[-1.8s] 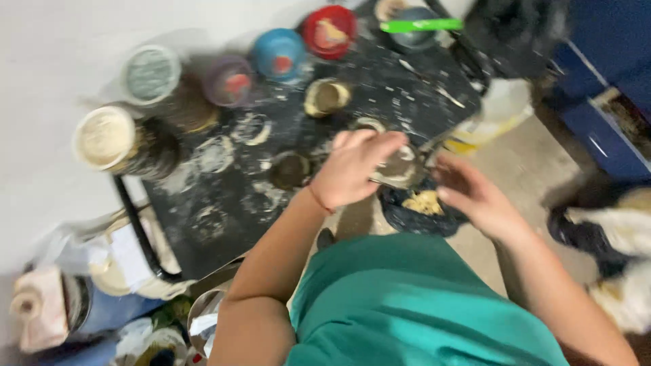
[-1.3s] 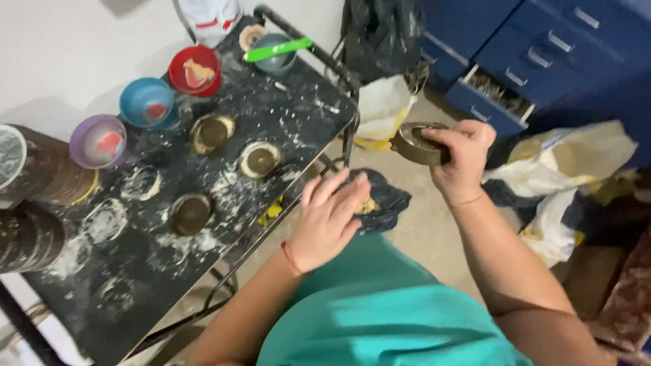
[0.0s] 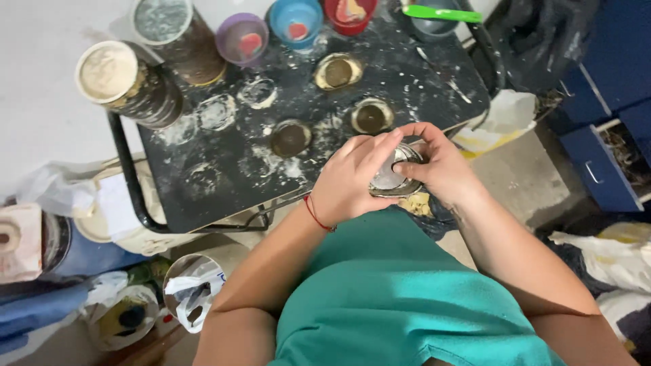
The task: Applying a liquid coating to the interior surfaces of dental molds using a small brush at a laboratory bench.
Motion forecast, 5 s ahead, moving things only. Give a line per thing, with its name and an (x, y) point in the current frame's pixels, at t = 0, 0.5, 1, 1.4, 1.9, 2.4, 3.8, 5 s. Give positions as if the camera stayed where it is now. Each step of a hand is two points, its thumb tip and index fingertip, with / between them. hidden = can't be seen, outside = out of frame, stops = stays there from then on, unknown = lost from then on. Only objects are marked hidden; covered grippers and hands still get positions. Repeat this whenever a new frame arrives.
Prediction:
round brass dental flask mold: (395, 171) (309, 115) (288, 93) (269, 94) stops
oval brass dental flask mold with plaster rim: (339, 72) (339, 72) (339, 72) (347, 69) (536, 163) (580, 166) (501, 199) (355, 65)
left hand: (399, 199)/(399, 133) (320, 133)/(296, 79) (301, 107)/(287, 60) (345, 90)/(340, 37) (498, 155)/(543, 143) (472, 221)/(500, 186) (470, 227)/(525, 162) (358, 91)/(346, 39)
right hand: (393, 173)/(399, 132) (365, 162)/(375, 123) (434, 219)/(436, 210) (450, 230)/(449, 218) (522, 169)/(550, 128) (583, 179)/(610, 160) (482, 198)/(500, 154) (456, 206)/(470, 190)

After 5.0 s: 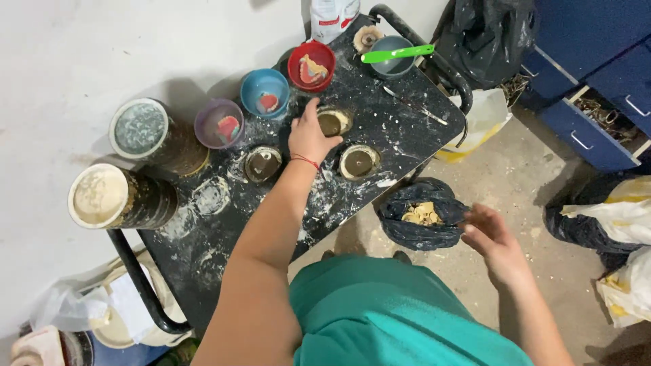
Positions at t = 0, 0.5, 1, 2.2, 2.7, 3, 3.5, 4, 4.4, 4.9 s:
left hand: (341, 142)/(316, 100) (327, 233)/(308, 218) outside outside outside outside outside outside outside outside
right hand: (468, 229)/(476, 208) (422, 213)/(422, 228) outside outside outside outside outside outside outside outside

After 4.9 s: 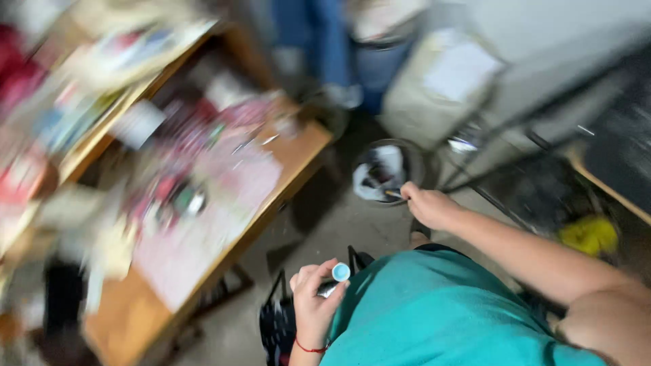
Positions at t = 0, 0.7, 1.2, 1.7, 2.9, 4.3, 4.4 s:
small light blue cap: (341, 271) (641, 199) outside outside stops
small blue-handled brush: (395, 194) outside outside outside outside outside outside
left hand: (347, 282)/(338, 265) (638, 214)/(643, 193) outside outside (640, 143)/(649, 154) outside outside
right hand: (411, 204)/(407, 198) outside outside outside outside outside outside

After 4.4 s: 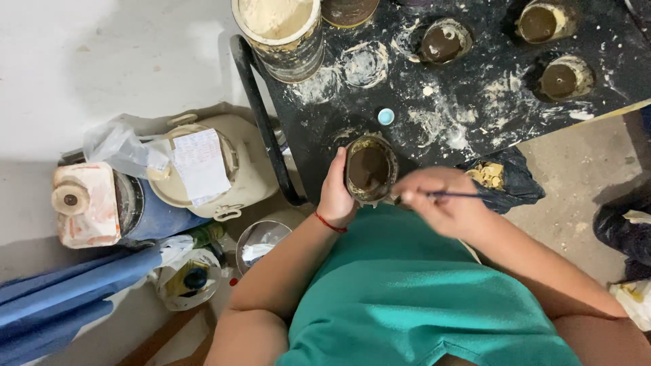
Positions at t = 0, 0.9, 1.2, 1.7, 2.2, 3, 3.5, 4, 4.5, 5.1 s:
dark brass dental flask mold: (370, 169) (353, 171) (358, 172) (361, 172) (358, 171) (365, 171) (369, 174) (367, 177) (363, 185) (348, 172)
small blue-handled brush: (439, 194) (434, 122) (400, 188) (410, 208) (401, 191) (411, 175) (440, 192) (412, 192) (416, 197) (459, 119)
left hand: (341, 149)/(363, 142) (325, 160)/(342, 149) (335, 150)/(356, 139) (332, 155)/(356, 132) (332, 154)/(358, 131) (343, 152)/(366, 137) (360, 178)/(337, 148) (354, 169)/(353, 143) (348, 157)/(380, 157) (319, 152)/(361, 167)
right hand: (403, 194)/(401, 197) (416, 119)/(410, 115) (373, 175)/(362, 171) (382, 194)/(385, 188) (377, 190)/(370, 198) (385, 180)/(383, 190) (408, 179)/(402, 185) (378, 192)/(373, 189) (382, 193)/(371, 186) (444, 111)/(430, 108)

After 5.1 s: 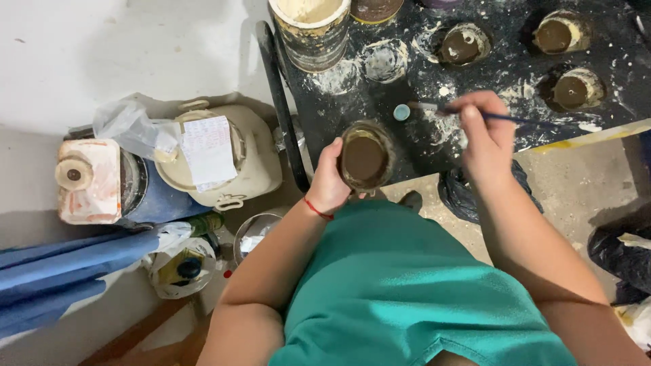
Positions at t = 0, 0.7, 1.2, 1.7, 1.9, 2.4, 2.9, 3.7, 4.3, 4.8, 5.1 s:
dark brass dental flask mold: (366, 157) (360, 144) (368, 150) (374, 152) (374, 152) (370, 153) (373, 194) (369, 157) stops
small blue-handled brush: (478, 114) (452, 116) (428, 157) (444, 160) (450, 163) (433, 141) (389, 181) (436, 115) (438, 158) (447, 170) (436, 167)
left hand: (337, 136)/(377, 154) (358, 165)/(341, 111) (377, 179)/(354, 118) (389, 181)/(368, 119) (387, 174)/(366, 119) (380, 166)/(357, 125) (349, 187)/(372, 174) (355, 172)/(351, 131) (365, 172)/(360, 133) (369, 178)/(356, 125) (367, 177)/(351, 120)
right hand: (464, 104)/(451, 102) (439, 113)/(435, 111) (407, 150)/(403, 148) (418, 151)/(415, 152) (423, 157)/(422, 164) (413, 172)/(405, 144) (385, 210)/(381, 188) (422, 118)/(417, 114) (401, 153)/(401, 158) (411, 164)/(407, 172) (408, 158)/(399, 158)

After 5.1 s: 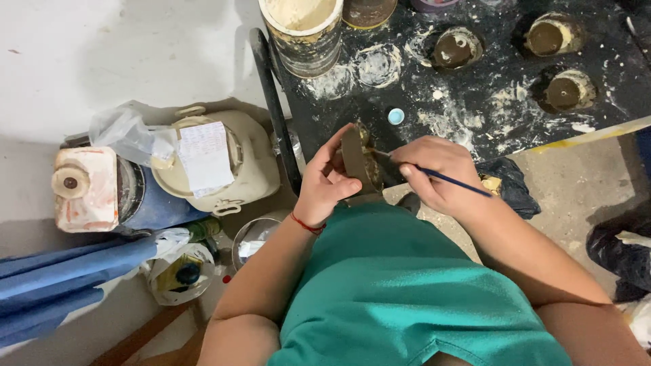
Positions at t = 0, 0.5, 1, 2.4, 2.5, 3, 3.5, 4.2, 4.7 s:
dark brass dental flask mold: (361, 161) (365, 162) (362, 162) (357, 166) (357, 165) (363, 167) (364, 168) (365, 165) (405, 159)
small blue-handled brush: (429, 172) (425, 176) (443, 178) (427, 120) (430, 119) (424, 164) (425, 166) (437, 177) (467, 157)
left hand: (361, 183)/(345, 125) (373, 194)/(349, 129) (374, 196)/(345, 130) (336, 167)/(348, 145) (335, 166)/(349, 143) (344, 160)/(355, 149) (357, 165)/(356, 137) (365, 178)/(356, 128) (409, 190)/(395, 124)
right hand: (401, 164)/(392, 163) (398, 170)/(395, 172) (414, 171)/(408, 173) (407, 117)/(401, 113) (412, 117)/(405, 113) (388, 157)/(383, 156) (393, 157)/(384, 157) (407, 173)/(395, 171) (426, 177)/(445, 140)

